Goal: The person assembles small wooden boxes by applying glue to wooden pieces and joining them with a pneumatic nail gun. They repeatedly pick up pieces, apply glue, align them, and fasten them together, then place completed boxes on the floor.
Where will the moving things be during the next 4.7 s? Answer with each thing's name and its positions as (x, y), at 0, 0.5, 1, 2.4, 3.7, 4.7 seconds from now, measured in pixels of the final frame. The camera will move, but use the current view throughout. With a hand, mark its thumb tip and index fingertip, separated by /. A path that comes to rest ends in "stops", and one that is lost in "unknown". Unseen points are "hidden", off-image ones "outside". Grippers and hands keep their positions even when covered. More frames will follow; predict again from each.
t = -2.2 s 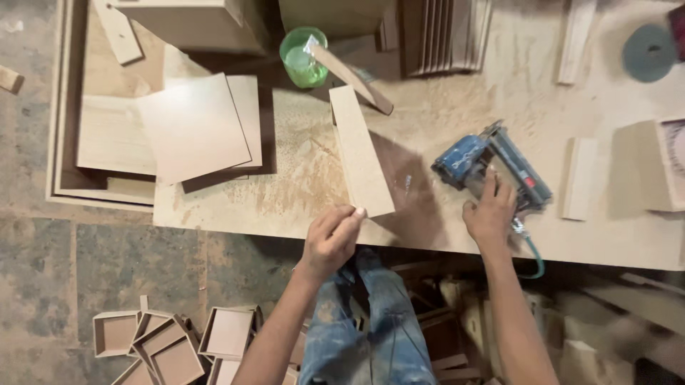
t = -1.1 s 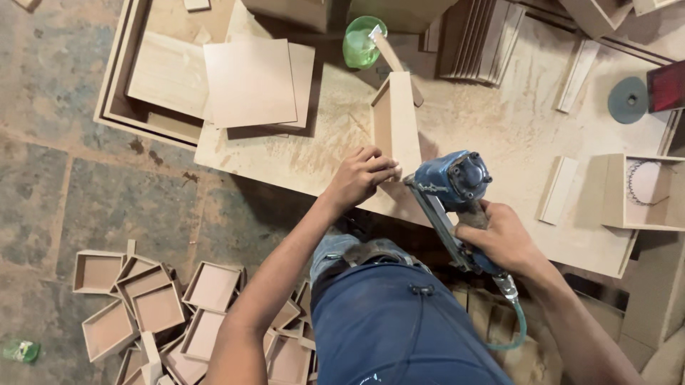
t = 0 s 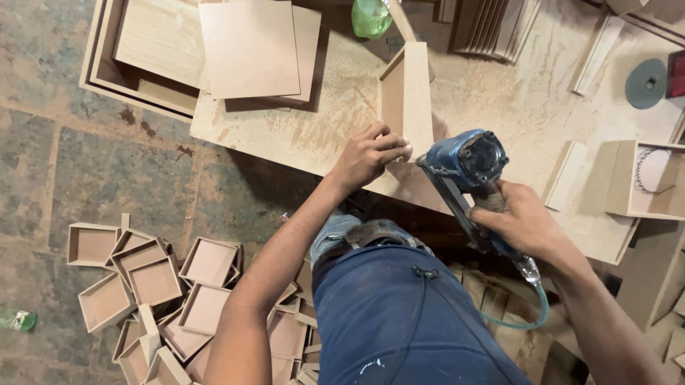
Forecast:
blue pneumatic nail gun: (473, 189) (479, 190) (497, 161) (509, 171) (509, 171) (496, 161)
left hand: (390, 155)/(409, 149) (391, 155)/(409, 151) (420, 149)/(404, 143) (411, 112)/(417, 112) (413, 170)/(418, 153) (403, 156)/(421, 152)
right hand: (475, 213)/(478, 204) (483, 213)/(491, 207) (482, 182)/(500, 165) (433, 166)/(437, 152) (431, 171)/(434, 160) (479, 170)/(502, 149)

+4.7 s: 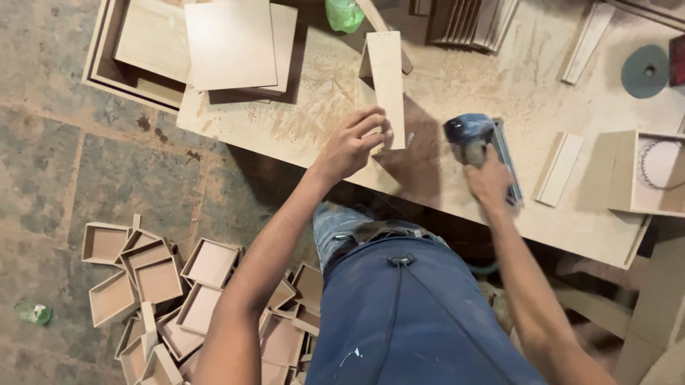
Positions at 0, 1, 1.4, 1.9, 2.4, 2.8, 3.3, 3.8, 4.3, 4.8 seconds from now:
blue pneumatic nail gun: (481, 152) (455, 165) (457, 167) (460, 169) (482, 156) (475, 160) (483, 163) stops
shallow wooden box: (383, 90) (385, 88) (386, 89) (385, 93) (385, 88) (369, 85) (386, 99) (364, 103) stops
left hand: (372, 140)/(388, 135) (374, 140)/(394, 130) (375, 140)/(395, 131) (377, 142)/(392, 131) (391, 136)/(388, 130) (383, 113)/(351, 73) (360, 137)/(365, 128) (380, 167)/(377, 148) stops
right hand: (467, 164)/(491, 141) (464, 200)/(467, 186) (469, 201)/(473, 184) (469, 201)/(474, 184) (472, 184)/(486, 164) (452, 176)/(475, 149) (411, 137)/(417, 132) (387, 166)/(390, 151) (395, 159)/(392, 150) (420, 160)/(413, 142)

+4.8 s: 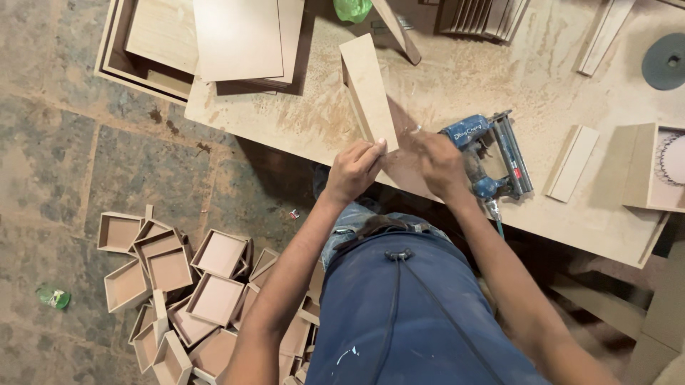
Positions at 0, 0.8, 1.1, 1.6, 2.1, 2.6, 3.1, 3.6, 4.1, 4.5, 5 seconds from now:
blue pneumatic nail gun: (488, 156) (484, 158) (455, 175) (445, 166) (448, 168) (460, 163) (480, 155) (492, 155) stops
shallow wooden box: (368, 95) (369, 95) (370, 94) (370, 94) (371, 94) (370, 93) (349, 84) (373, 93) (370, 113) stops
left hand: (383, 157)/(385, 141) (366, 145)/(382, 128) (364, 149)/(383, 130) (371, 145)/(386, 129) (372, 144)/(386, 129) (369, 146)/(383, 130) (377, 101)/(343, 81) (364, 104)/(365, 45) (373, 126)/(404, 106) (368, 132)/(396, 114) (389, 169)/(388, 146)
right hand: (427, 152)/(419, 134) (474, 177)/(483, 171) (463, 208)/(465, 191) (457, 197)/(461, 187) (459, 198)/(465, 189) (466, 198)/(471, 182) (461, 167)/(486, 141) (456, 138)/(464, 119) (421, 142)/(419, 126) (410, 156)/(410, 141) (414, 156)/(410, 146)

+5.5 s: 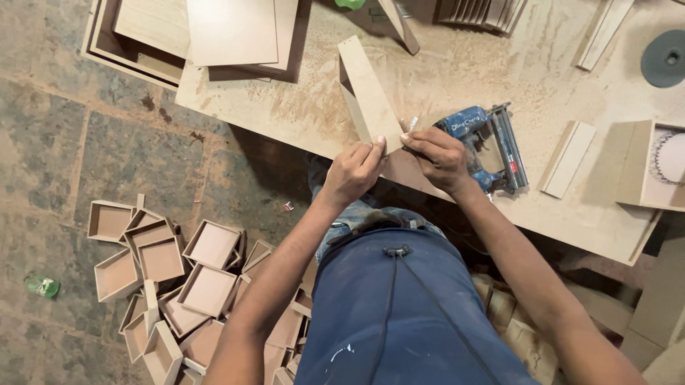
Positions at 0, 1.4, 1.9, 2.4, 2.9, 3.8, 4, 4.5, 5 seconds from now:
blue pneumatic nail gun: (485, 149) (452, 173) (454, 172) (454, 169) (455, 168) (466, 165) (469, 165) (481, 141) (492, 140)
shallow wooden box: (370, 97) (369, 94) (370, 92) (373, 91) (373, 93) (374, 93) (373, 94) (375, 95) (390, 105)
left hand: (382, 158)/(382, 138) (384, 153)/(386, 138) (387, 153)/(387, 140) (389, 156)/(387, 141) (389, 154)/(388, 142) (388, 155)/(386, 141) (387, 154)/(386, 141) (365, 122)/(397, 102) (353, 66)/(339, 80)
right hand: (411, 146)/(405, 137) (454, 199)/(465, 203) (460, 199)/(472, 195) (462, 198)/(476, 196) (464, 194)/(479, 190) (476, 193)/(490, 190) (477, 192)/(489, 187) (466, 154)/(486, 127) (445, 117)/(473, 74)

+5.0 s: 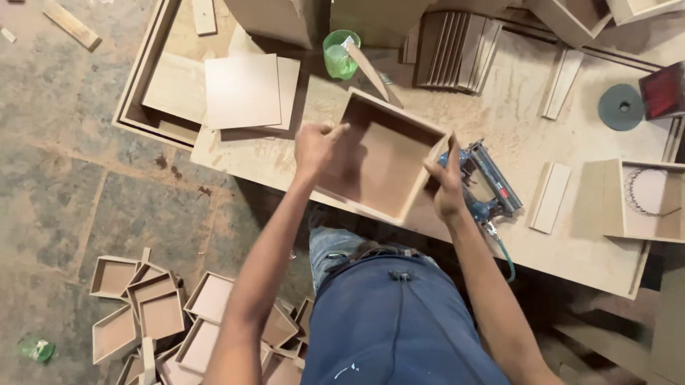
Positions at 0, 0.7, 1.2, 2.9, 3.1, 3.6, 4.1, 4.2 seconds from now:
shallow wooden box: (380, 156) (378, 178) (315, 232) outside outside hidden hidden hidden
left hand: (347, 125)/(335, 137) (320, 191)/(319, 167) (276, 244)/(232, 212) (285, 368)/(289, 366) (346, 305)/(346, 301) (351, 263)/(352, 274) (395, 234)/(388, 242) (392, 236)/(384, 245)
right hand: (428, 164)/(449, 127) (421, 155)/(428, 120) (347, 178)/(333, 142) (321, 273)/(329, 272) (319, 270)/(327, 270) (418, 226)/(419, 225) (526, 198)/(545, 189) (529, 201)/(556, 196)

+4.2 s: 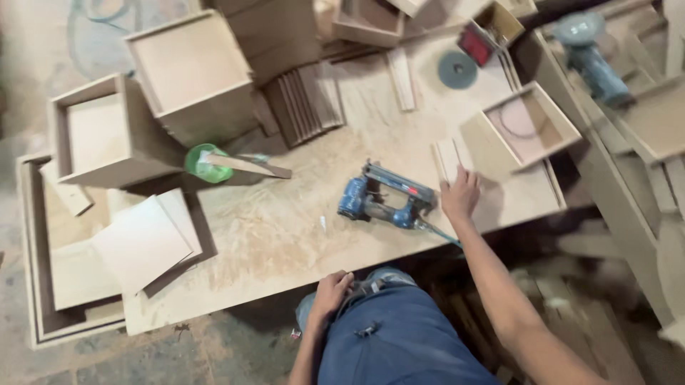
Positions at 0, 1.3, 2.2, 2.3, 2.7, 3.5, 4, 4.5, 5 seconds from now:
wooden glue spreader stick: (246, 166) (252, 172) (262, 222) (268, 215) (262, 189) (273, 181) (254, 206) (239, 209) (228, 222)
bunch of short wooden strips: (448, 163) (213, 240) (225, 221) (226, 222) (232, 229) (235, 230) (205, 217) (197, 224) (194, 229)
left hand: (354, 275)/(353, 285) (225, 248)/(221, 233) (222, 238)/(220, 213) (222, 237)/(220, 214) (229, 244)/(221, 213) (231, 246)/(230, 230) (183, 224)/(186, 207) (171, 231)/(175, 212) (171, 238)/(172, 219)
right hand: (438, 179)/(455, 163) (252, 173)/(242, 161) (281, 240)/(261, 224) (285, 235)/(266, 216) (284, 211)/(268, 191) (293, 202)/(286, 184) (267, 232)/(253, 205) (255, 227)/(233, 213) (251, 242)/(226, 224)

